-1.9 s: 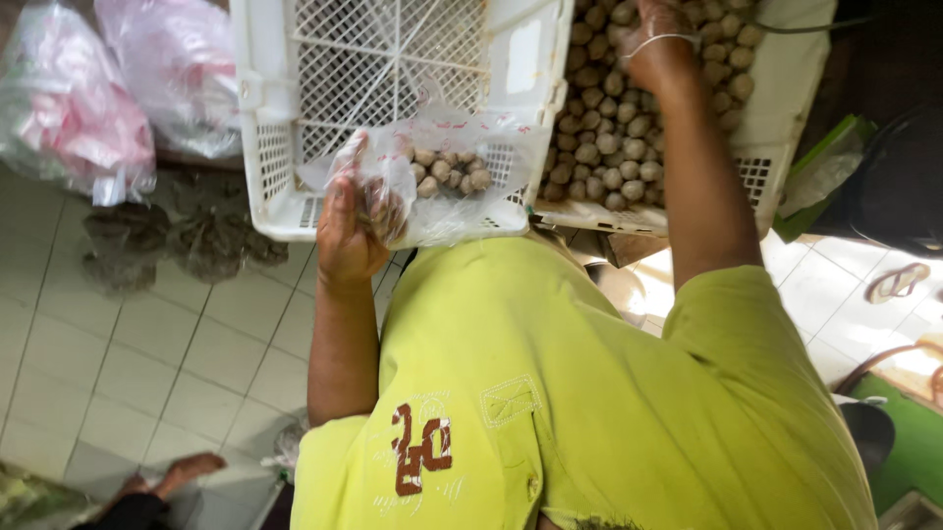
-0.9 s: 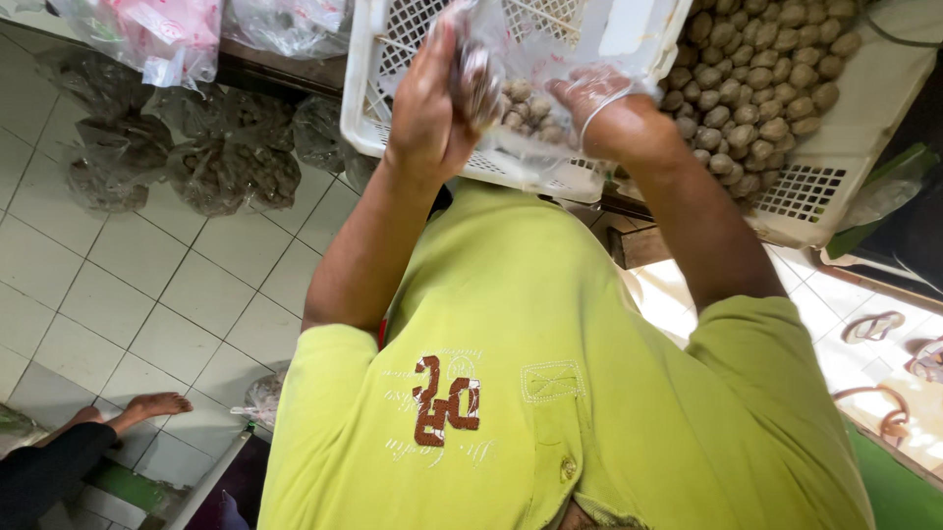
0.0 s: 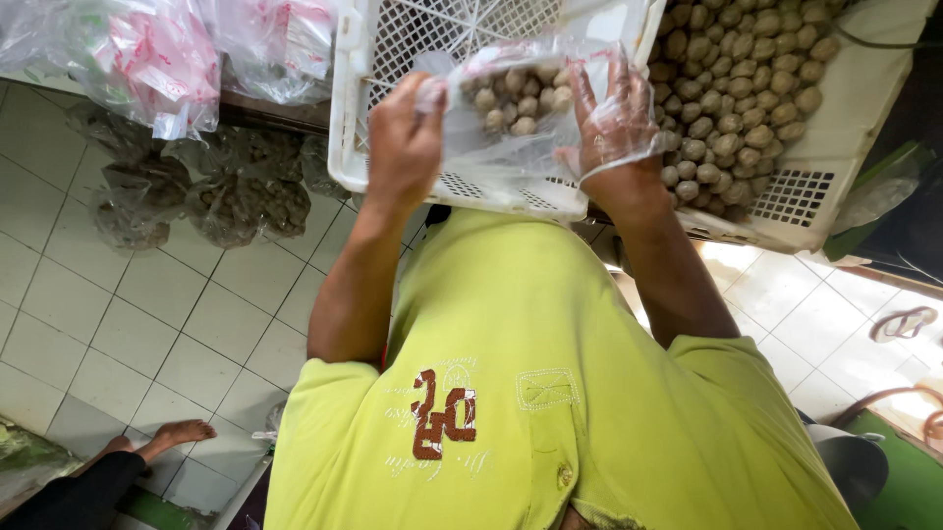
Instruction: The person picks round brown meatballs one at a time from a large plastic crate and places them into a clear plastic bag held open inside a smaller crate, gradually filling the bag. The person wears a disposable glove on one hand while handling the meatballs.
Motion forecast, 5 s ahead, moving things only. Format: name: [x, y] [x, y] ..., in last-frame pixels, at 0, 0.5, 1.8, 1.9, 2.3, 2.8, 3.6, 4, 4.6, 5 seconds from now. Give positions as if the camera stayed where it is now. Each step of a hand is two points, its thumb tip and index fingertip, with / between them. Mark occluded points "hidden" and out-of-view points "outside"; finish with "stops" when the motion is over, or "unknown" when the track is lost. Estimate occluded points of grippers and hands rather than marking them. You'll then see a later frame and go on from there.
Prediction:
clear plastic bag of meatballs: [513, 112] [515, 146] [526, 125] [528, 119] [489, 130] [506, 122] [510, 117] [505, 121] [513, 125] [514, 123]
left hand: [436, 94]/[444, 101] [444, 136]/[461, 122] [476, 131]/[470, 118] [458, 130]/[457, 116] [420, 113]/[422, 75] [468, 124]/[450, 68] [474, 139]/[475, 95] [452, 139]/[446, 88] [458, 141]/[457, 102] [451, 140]/[455, 103]
right hand: [558, 156]/[580, 62] [622, 164]/[619, 143] [560, 144]/[580, 90] [561, 130]/[584, 67] [540, 144]/[569, 58] [597, 153]/[590, 136] [679, 86]/[676, 84] [525, 154]/[514, 108] [649, 118]/[657, 107] [590, 151]/[587, 110]

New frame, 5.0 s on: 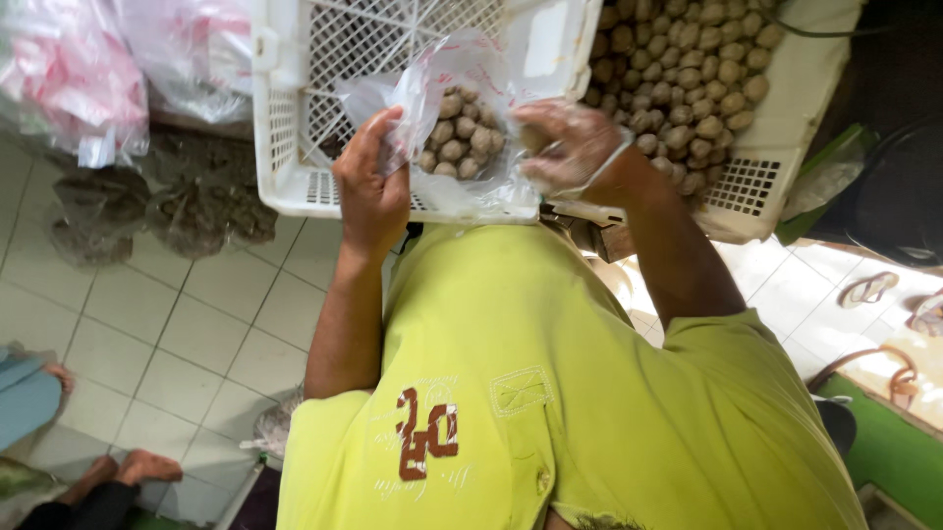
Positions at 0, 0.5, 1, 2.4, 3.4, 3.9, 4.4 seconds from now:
clear plastic bag of meatballs: [458, 130] [452, 129] [456, 131] [449, 133] [444, 128] [441, 129] [429, 129]
left hand: [395, 150]/[394, 113] [392, 147]/[389, 108] [396, 154]/[387, 110] [392, 152]/[386, 104] [383, 149]/[375, 97] [394, 150]/[377, 95] [19, 526]/outside
right hand: [537, 153]/[530, 113] [612, 72]/[612, 59] [584, 68]/[580, 46] [620, 159]/[614, 140] [632, 146]/[636, 135] [629, 64]/[636, 35] [635, 135]/[648, 123]

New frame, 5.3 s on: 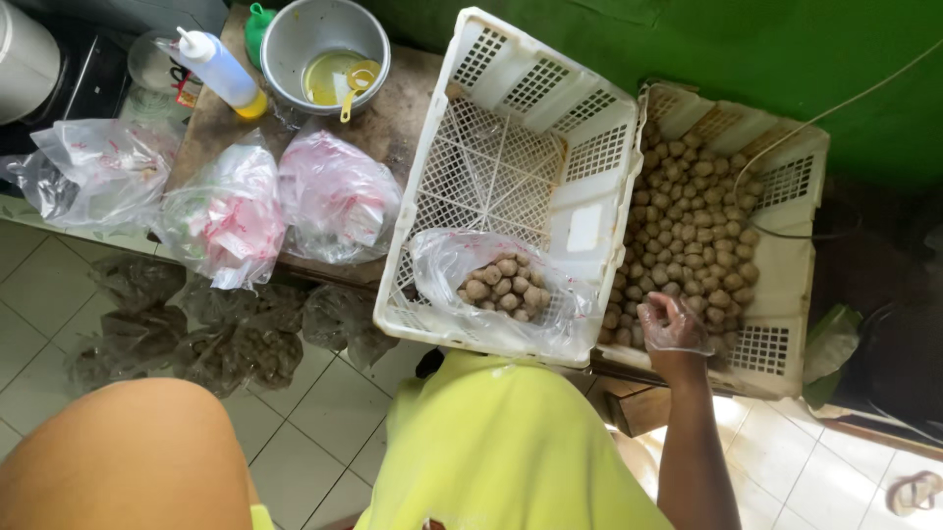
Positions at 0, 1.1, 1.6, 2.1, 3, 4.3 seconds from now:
clear plastic bag of meatballs: [498, 287] [498, 287] [498, 287] [498, 287] [498, 287] [526, 290]
left hand: [323, 431]/[152, 322] [384, 331]/[299, 234] unknown
right hand: [641, 305]/[652, 296] [625, 323]/[634, 310] [665, 319]/[672, 307] [668, 234]/[673, 220] [659, 263]/[657, 256] [650, 219]/[648, 200]

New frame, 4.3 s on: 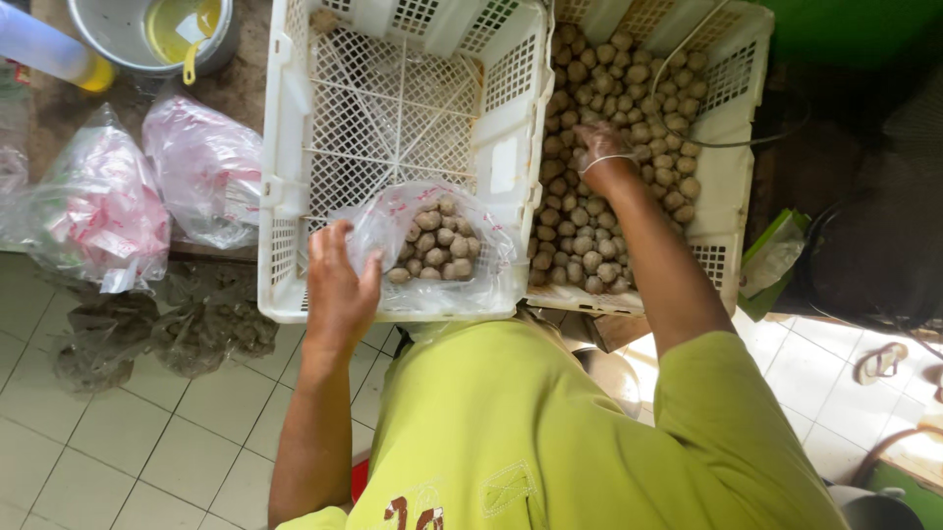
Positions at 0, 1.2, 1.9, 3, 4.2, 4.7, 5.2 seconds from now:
clear plastic bag of meatballs: [432, 246] [412, 254] [425, 247] [423, 249] [412, 251] [425, 247] [401, 254]
left hand: [376, 256]/[350, 227] [374, 239]/[359, 205] [369, 244]/[359, 214] [374, 243]/[365, 215] [376, 244]/[369, 217] [370, 243]/[362, 218] [366, 237]/[355, 211]
right hand: [580, 142]/[576, 120] [547, 229]/[544, 215] [554, 163]/[555, 144] [550, 160]/[535, 142] [553, 215]/[560, 197] [569, 124]/[574, 100] [565, 181]/[552, 167]

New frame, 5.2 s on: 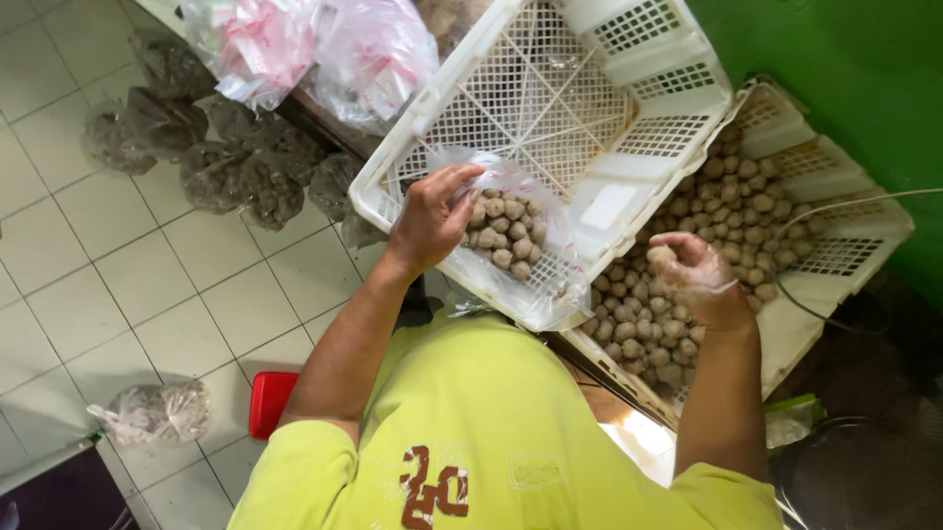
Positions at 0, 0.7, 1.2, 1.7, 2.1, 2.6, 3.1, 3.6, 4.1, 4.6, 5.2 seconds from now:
clear plastic bag of meatballs: [501, 228] [509, 239] stops
left hand: [472, 195]/[480, 168] [476, 207]/[486, 187] [476, 208]/[487, 188] [470, 209]/[481, 189] [471, 206]/[480, 184] [468, 206]/[478, 185] [472, 209]/[483, 187] [474, 209]/[485, 190] [473, 208]/[483, 191] stops
right hand: [656, 258]/[650, 239] [616, 280]/[626, 264] [605, 305]/[604, 296] [616, 276]/[619, 262] [654, 310]/[660, 293] [649, 284]/[656, 267] [630, 291]/[644, 272] [630, 299]/[637, 282] [633, 280]/[632, 261] [564, 298]/[565, 263] [632, 294]/[635, 285]

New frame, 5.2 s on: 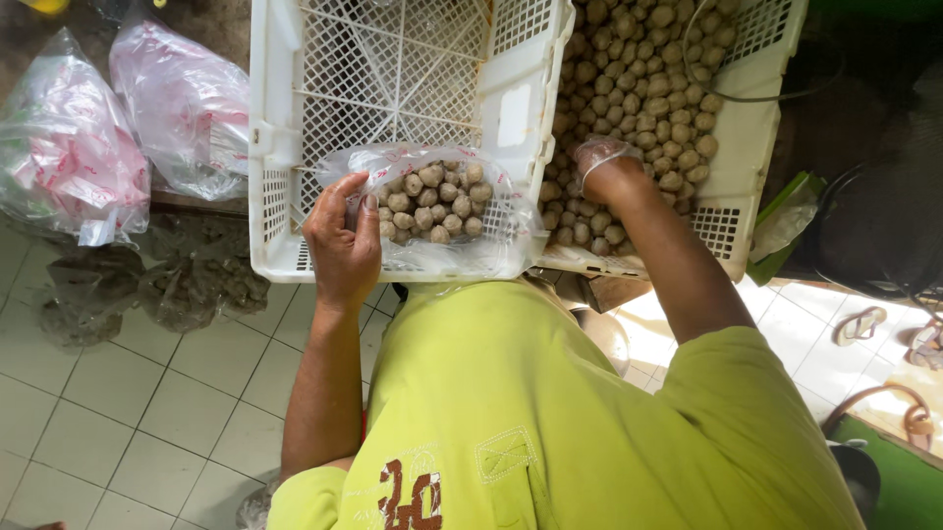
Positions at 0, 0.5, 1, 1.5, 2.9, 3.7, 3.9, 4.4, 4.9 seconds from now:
right hand: [585, 175]/[584, 165] [576, 177]/[576, 164] [563, 121]/[557, 105] [543, 215]/[530, 190] [528, 69]/[545, 22] [590, 200]/[570, 171] [631, 200]/[629, 160] [456, 242]/[456, 203] [627, 214]/[616, 195]

